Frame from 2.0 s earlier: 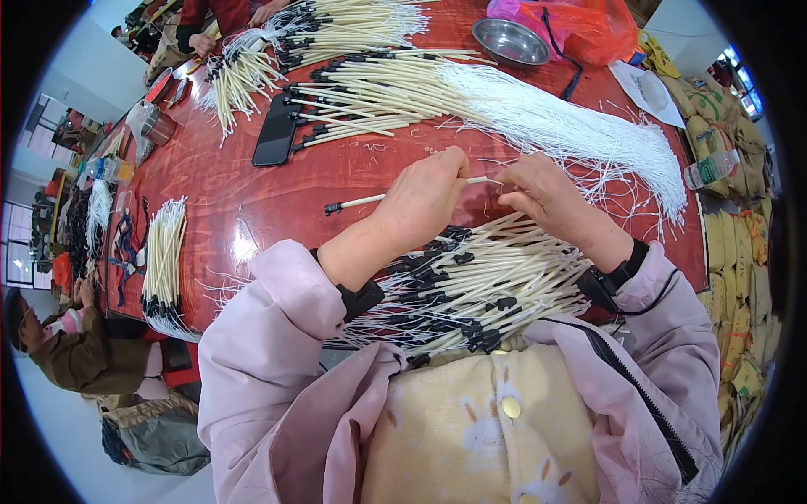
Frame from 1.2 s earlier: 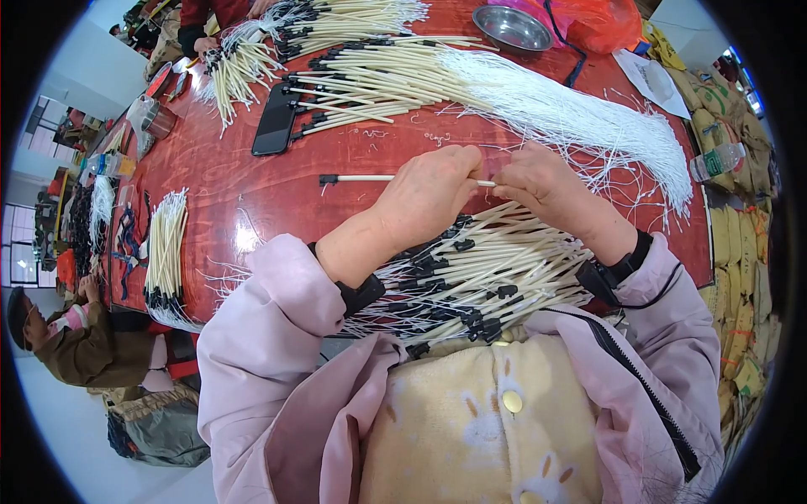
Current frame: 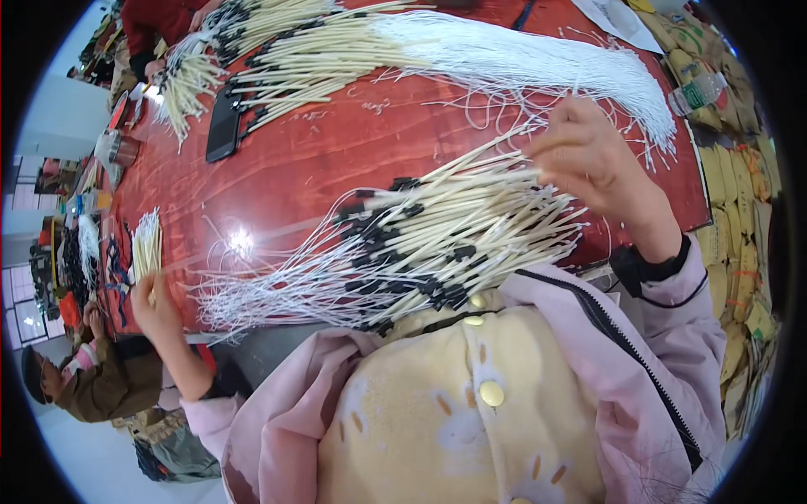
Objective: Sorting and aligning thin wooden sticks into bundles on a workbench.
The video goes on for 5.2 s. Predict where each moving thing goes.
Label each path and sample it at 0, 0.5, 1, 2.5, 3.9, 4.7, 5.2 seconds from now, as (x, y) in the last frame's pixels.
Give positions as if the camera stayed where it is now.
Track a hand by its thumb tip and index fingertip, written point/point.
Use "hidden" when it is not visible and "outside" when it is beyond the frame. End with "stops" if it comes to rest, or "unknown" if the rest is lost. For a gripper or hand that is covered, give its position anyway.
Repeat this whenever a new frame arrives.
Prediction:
cream stick with black tip: hidden hidden hidden (287, 115) (249, 238) (276, 196) (372, 157)
thin white string: hidden hidden (461, 113) (361, 166) (365, 158) (379, 152) (335, 158)
left hand: (157, 276)/(157, 278) (339, 169)/(336, 147) (392, 133)/(394, 123) (322, 110)/(327, 99) (278, 204)/(278, 198) (317, 178)/(318, 172) (372, 130)/(372, 126)
right hand: (544, 173)/(546, 160) (542, 198)/(537, 147) (521, 176)/(507, 133) (462, 193)/(455, 125) (460, 195)/(452, 127) (460, 200)/(456, 124) (444, 159)/(432, 99)

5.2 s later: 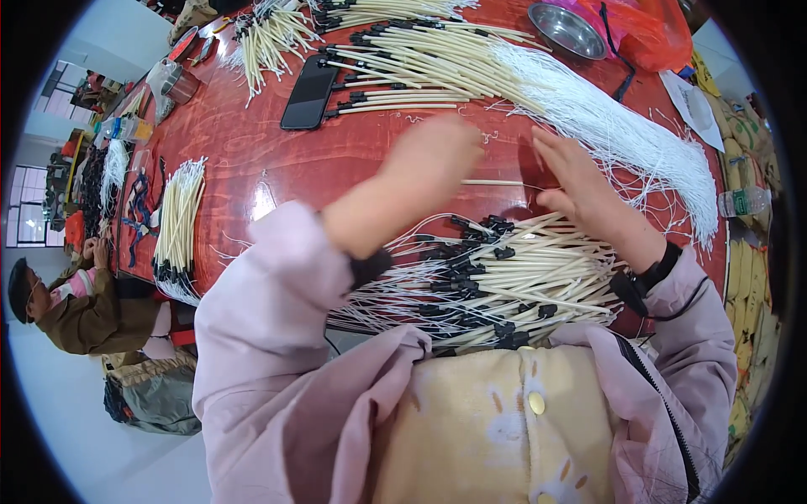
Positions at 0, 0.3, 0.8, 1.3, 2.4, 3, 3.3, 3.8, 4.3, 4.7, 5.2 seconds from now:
cream stick with black tip: (464, 181) (449, 178) (473, 175) (556, 217) hidden hidden hidden hidden hidden hidden hidden
cream stick with black tip: hidden hidden hidden hidden (390, 108) (390, 108) (390, 108) (355, 117) (288, 237) (294, 231) (303, 222)
thin white string: (423, 170) (395, 166) (351, 162) hidden hidden hidden hidden hidden hidden hidden hidden
thin white string: hidden hidden hidden hidden (459, 176) (448, 183) stops
left hand: (472, 155)/(470, 150) (383, 173)/(373, 168) (294, 155)/(288, 157) (305, 201)/(294, 178) (370, 202)/(366, 198) (360, 196)/(349, 200) (410, 127)/(405, 117) (416, 111)/(419, 105) (321, 215)/(318, 212) (330, 211)/(326, 207) (339, 202)/(336, 198)
right hand: (534, 208)/(535, 144) (514, 191)/(503, 155) (549, 184)/(552, 181) (596, 303)/(606, 262) (539, 221)/(542, 163) (538, 242)/(544, 170) (541, 246)/(550, 175) (535, 245)/(547, 174) stops

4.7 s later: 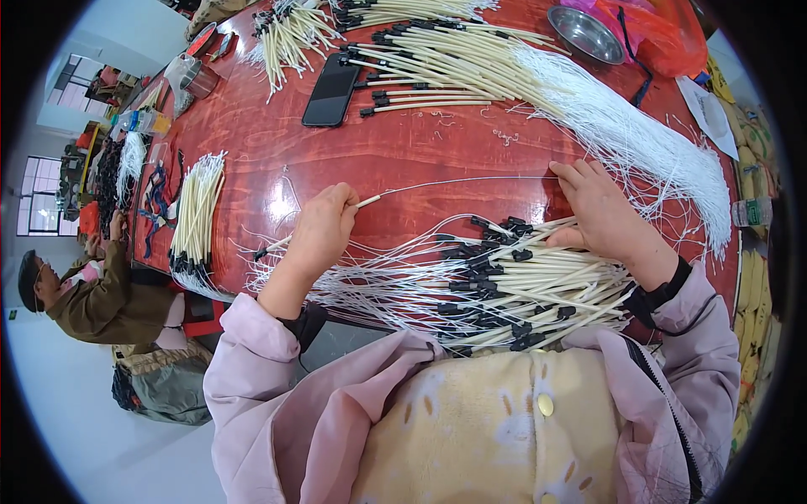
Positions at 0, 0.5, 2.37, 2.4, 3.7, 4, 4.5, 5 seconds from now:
cream stick with black tip: (315, 226) (325, 218) (507, 204) (512, 204) (552, 222) hidden hidden hidden
thin white string: hidden hidden hidden hidden hidden (585, 168) (566, 156) (510, 178)
left hand: (352, 207)/(349, 203) (362, 199)/(359, 195) (484, 221)/(485, 197) (491, 225)/(493, 198) (571, 190)/(574, 178) (548, 201)/(551, 182) (515, 176)/(513, 169) (454, 184)/(451, 180)
right hand: (551, 249)/(565, 179) (548, 252)/(565, 178) (570, 229)/(576, 215) (575, 228)/(580, 214) (616, 256)/(619, 220) (610, 226)/(604, 198) (610, 215)/(601, 182) (557, 218)/(557, 162)

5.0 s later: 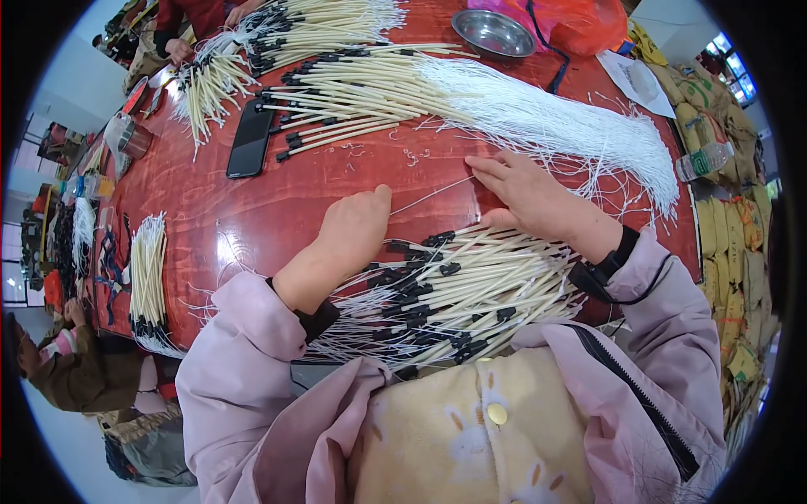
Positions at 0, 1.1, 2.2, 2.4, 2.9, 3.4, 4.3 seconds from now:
cream stick with black tip: (337, 137) (337, 137) (243, 249) (247, 246) (254, 244) (352, 207) (417, 221)
thin white string: (431, 194) (407, 204) (391, 207) (392, 205) (391, 206) (433, 194) (306, 221)
left hand: (378, 211)/(374, 208) (370, 158)/(363, 148) (277, 234)/(275, 229) (284, 230)/(284, 226) (292, 228)/(292, 225) (400, 199)/(403, 189) (247, 191)/(248, 198)
right hand: (485, 224)/(477, 168) (496, 256)/(488, 181) (490, 261)/(489, 180) (489, 262)/(490, 180) (486, 262)/(487, 180) (475, 268)/(469, 180) (481, 194)/(478, 194)

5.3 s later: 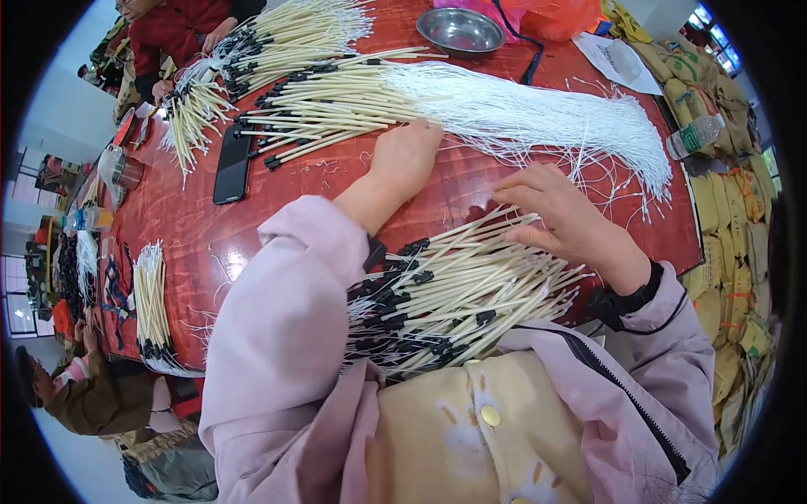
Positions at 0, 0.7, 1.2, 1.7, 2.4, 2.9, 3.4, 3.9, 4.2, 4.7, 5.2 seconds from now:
cream stick with black tip: hidden hidden hidden (318, 146) (243, 283) (248, 279) (247, 279) (325, 232) (361, 203) (358, 208) (467, 228)
thin white string: hidden (375, 215) (374, 222) (373, 223) (369, 222) (372, 227) (370, 225) (411, 201) (370, 223) (314, 254) (273, 278)
left hand: (427, 148)/(426, 140) (299, 252)/(295, 248) (327, 160)/(319, 149) (326, 141)/(329, 134) (282, 259)/(283, 251) (288, 256)/(288, 247) (287, 255)/(287, 245) (375, 214)/(376, 209) (399, 196)/(399, 187) (297, 207)/(293, 206) (160, 299)/(164, 305)
right hand: (511, 244)/(501, 199) (473, 236)/(467, 178) (476, 257)/(472, 186) (474, 256)/(469, 185) (473, 257)/(468, 183) (470, 257)/(466, 183) (466, 259)/(467, 184) (459, 261)/(463, 183) (447, 237)/(436, 177) (420, 195)/(414, 186) (546, 231)/(557, 221)

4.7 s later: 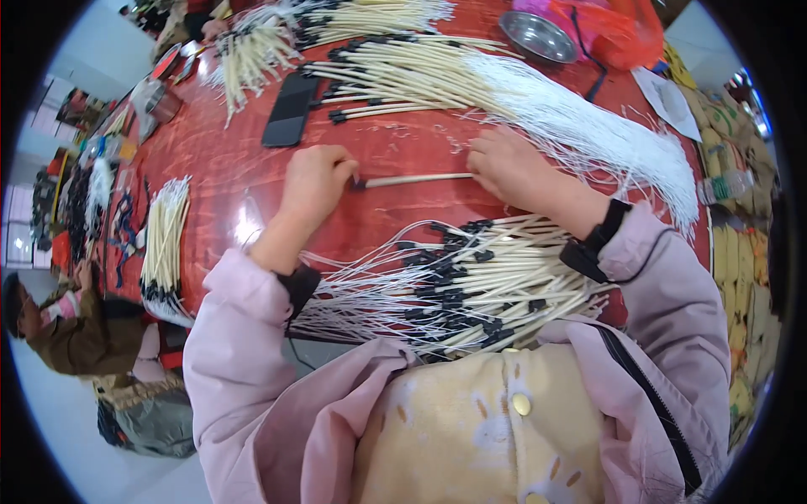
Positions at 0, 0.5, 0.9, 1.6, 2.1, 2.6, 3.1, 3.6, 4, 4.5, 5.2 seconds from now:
cream stick with black tip: (414, 179) (535, 216) (529, 217) hidden hidden hidden hidden hidden hidden hidden hidden
cream stick with black tip: hidden hidden hidden hidden hidden hidden hidden hidden (393, 111) (334, 157) (284, 241)
thin white string: (357, 217) (304, 235) hidden hidden hidden hidden hidden hidden hidden hidden hidden
thin white string: hidden hidden hidden (494, 132) (495, 144) (446, 185) (443, 184) (438, 189) (444, 188) (441, 189) (436, 189)
left hand: (353, 164)/(348, 163) (177, 236)/(180, 243) (414, 154)/(409, 140) (410, 151)/(405, 144) (434, 133)/(434, 130) (347, 204)/(346, 203) (346, 207)/(342, 207) (379, 162)/(366, 149) (427, 107)/(429, 102) (387, 158)/(393, 149) (320, 220)/(322, 215)
right hand: (479, 178)/(476, 168) (599, 234)/(612, 226) (589, 243)/(590, 208) (549, 192)/(541, 165) (554, 194)/(542, 160) (532, 224)/(529, 174) (529, 223)/(534, 173) (537, 215)/(534, 173) stops

